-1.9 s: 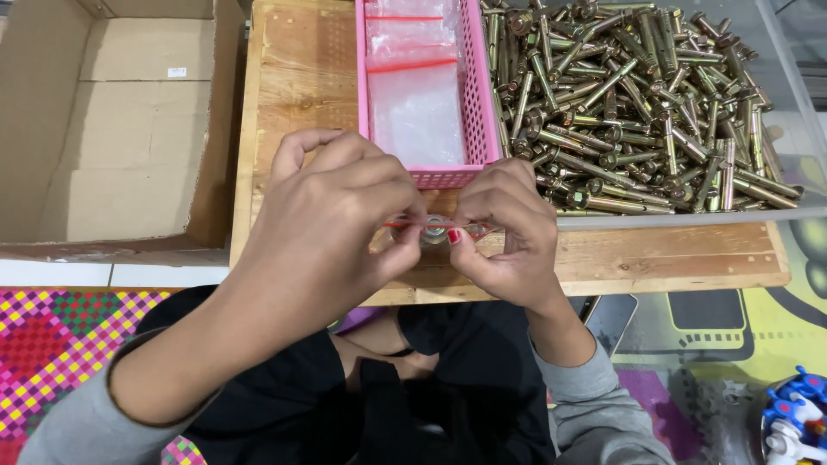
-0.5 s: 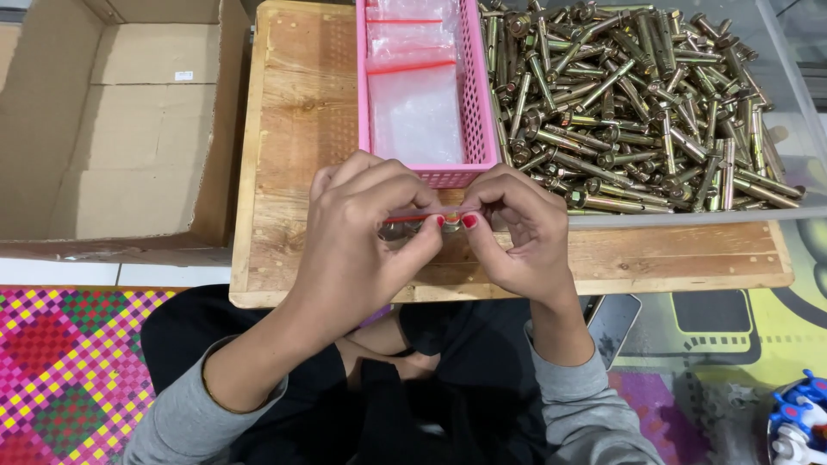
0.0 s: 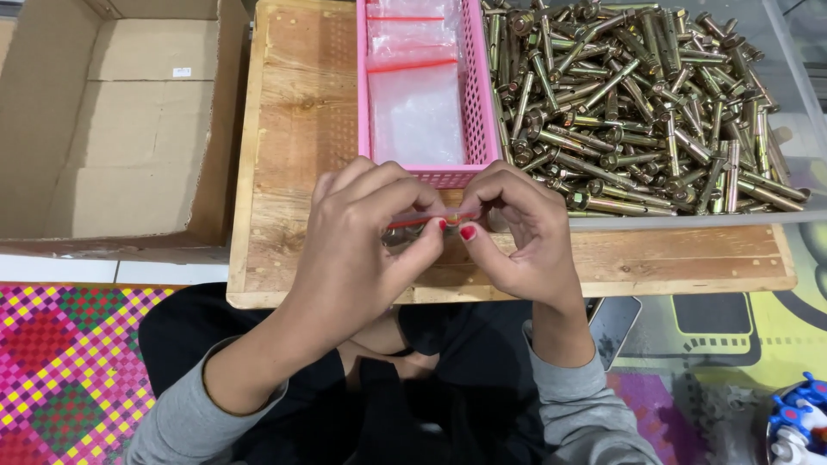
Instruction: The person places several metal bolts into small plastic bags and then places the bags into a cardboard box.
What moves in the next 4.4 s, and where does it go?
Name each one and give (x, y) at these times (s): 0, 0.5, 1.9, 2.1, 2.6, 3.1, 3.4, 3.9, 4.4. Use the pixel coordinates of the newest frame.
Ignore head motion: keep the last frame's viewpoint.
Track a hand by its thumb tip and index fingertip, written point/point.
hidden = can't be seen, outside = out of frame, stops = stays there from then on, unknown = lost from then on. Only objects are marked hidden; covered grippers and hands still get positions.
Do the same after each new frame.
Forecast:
small zip bag filled with bolts: (433, 229) (438, 237) (461, 265) (462, 271) (459, 260) (455, 238) (460, 237) (444, 224) (351, 220)
left hand: (436, 231)/(439, 222) (446, 236)/(443, 234) (451, 280)/(448, 263) (451, 286)/(447, 270) (456, 270)/(449, 265) (447, 240)/(448, 236) (452, 239)/(455, 233) (428, 242)/(430, 218) (373, 240)/(361, 217)
right hand: (463, 230)/(464, 214) (465, 238)/(462, 233) (489, 259)/(487, 249) (498, 265)/(491, 255) (493, 255)/(493, 240) (477, 229)/(474, 221) (494, 226)/(479, 216) (486, 236)/(486, 194) (406, 239)/(398, 220)

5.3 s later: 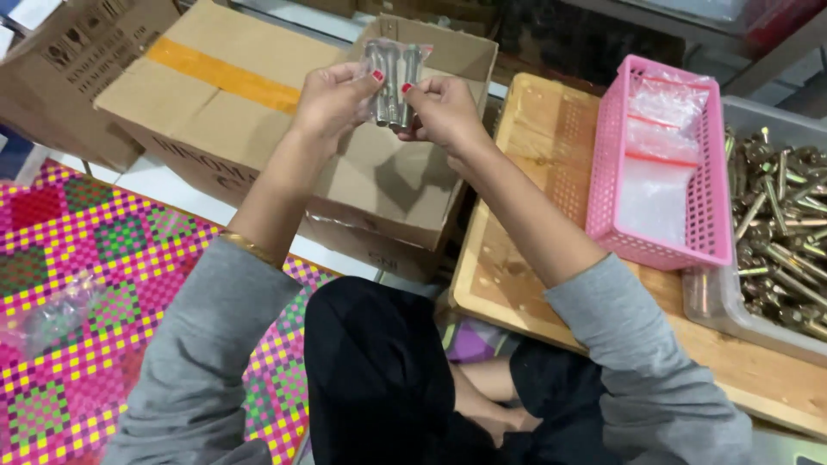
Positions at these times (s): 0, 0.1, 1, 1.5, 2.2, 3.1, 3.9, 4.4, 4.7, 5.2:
clear zip bag with red seal: (654, 198) (654, 198) (654, 198) (654, 198) (654, 198) (654, 198) (654, 198) (647, 207) (631, 208) (766, 166)
left hand: (380, 76)/(376, 74) (377, 78)/(379, 72) (385, 65)/(381, 44) (368, 79)/(374, 76) (352, 62)/(378, 53) (543, 35)/(551, 10) unknown
right hand: (407, 89)/(407, 102) (407, 85)/(405, 101) (407, 88)/(410, 83) (388, 92)/(397, 79) (298, 79)/(304, 87) outside (775, 111)/(765, 102) (696, 185)/(698, 171) (673, 191)/(669, 180) (791, 190)/(789, 186)

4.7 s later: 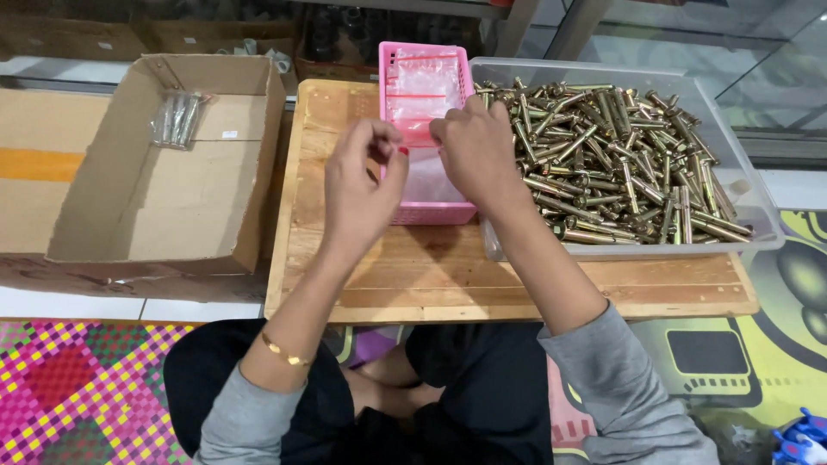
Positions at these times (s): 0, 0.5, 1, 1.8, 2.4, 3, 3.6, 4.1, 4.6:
clear zip bag with red seal: (424, 172) (478, 110) (572, 134) (565, 166) (549, 160) (549, 153) (549, 160) (551, 159) (550, 166)
gold metal bolt: hidden hidden hidden hidden hidden hidden (632, 156) (558, 162) hidden
left hand: (403, 153)/(402, 142) (468, 141)/(462, 56) (562, 163)/(607, 108) (561, 178)/(592, 135) (560, 178)/(572, 125) (570, 183)/(561, 115) (563, 175)/(565, 126) (568, 168)/(570, 126) (579, 175)/(567, 114)
right hand: (448, 147)/(441, 140) (497, 125)/(493, 122) (594, 169)/(592, 167) (546, 201)/(543, 180) (639, 189)/(612, 174) (617, 218)/(599, 202) (678, 139)/(687, 126) (563, 178)/(575, 162) (530, 198)/(542, 186)

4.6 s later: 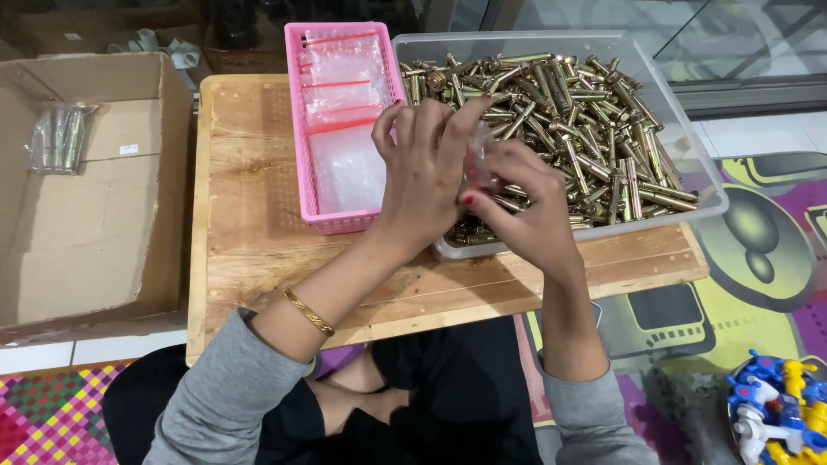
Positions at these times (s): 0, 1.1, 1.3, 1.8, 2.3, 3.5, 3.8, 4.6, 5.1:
clear zip bag with red seal: (473, 158) (464, 99) (453, 100) (440, 103) (436, 103) (454, 115) (453, 121) (437, 105) (439, 104)
gold metal bolt: hidden (435, 141) (422, 142) (413, 144) (414, 144) (425, 152) (429, 160) (419, 147) (420, 145)
gold metal bolt: hidden hidden hidden hidden (545, 100) (435, 134) (431, 146) (418, 134) (418, 133)
left hand: (505, 164)/(483, 97) (407, 99)/(446, 83) (393, 94)/(430, 83) (381, 93)/(422, 95) (383, 93)/(423, 88) (395, 99)/(431, 93) (394, 96)/(444, 104) (378, 75)/(409, 98) (381, 89)/(428, 84)
right hand: (455, 196)/(468, 180) (525, 126)/(515, 115) (527, 159)/(511, 150) (501, 156)/(478, 130) (577, 97)/(599, 85) (495, 145)/(492, 121) (499, 142)/(487, 129) (471, 196)/(471, 167) (506, 159)/(508, 137)

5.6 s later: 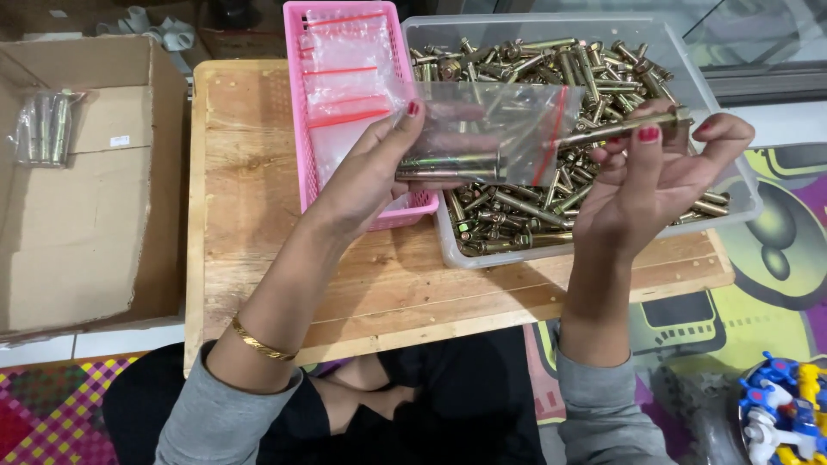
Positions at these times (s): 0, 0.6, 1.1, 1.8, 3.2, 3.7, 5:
clear zip bag with red seal: (483, 133) (469, 144) (468, 129) (443, 90) (434, 80) (433, 81) (436, 90)
gold metal bolt: (447, 173) (447, 181) (442, 168) (425, 141) (419, 136) (418, 136) (419, 144)
gold metal bolt: (448, 161) (449, 168) (443, 153) (424, 126) (416, 120) (415, 120) (417, 129)
gold metal bolt: (620, 128) (479, 149) (450, 136) (423, 108) (414, 102) (414, 103) (416, 109)
left hand: (418, 103)/(476, 113) (425, 111)/(471, 116) (409, 107)/(439, 115) (379, 82)/(428, 67) (368, 77)/(418, 62) (368, 78)/(419, 63) (371, 86)/(417, 71)
right hand: (647, 124)/(704, 130) (535, 151)/(556, 138) (513, 171)/(510, 130) (514, 177)/(496, 151) (504, 160)/(472, 127) (503, 155)/(483, 133) (499, 181)/(479, 183)

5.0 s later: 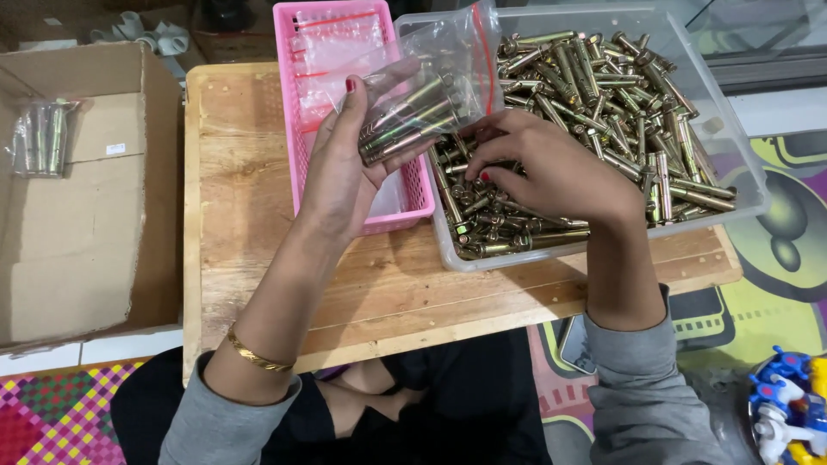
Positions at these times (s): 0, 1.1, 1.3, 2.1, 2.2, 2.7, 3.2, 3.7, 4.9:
right hand: (497, 177)/(476, 180) (534, 128)/(502, 105) (573, 153)/(530, 166) (551, 154)/(539, 143) (577, 153)/(547, 155) (521, 180)/(506, 136) (540, 180)/(518, 154) (538, 122)/(511, 106) (546, 155)/(530, 120)

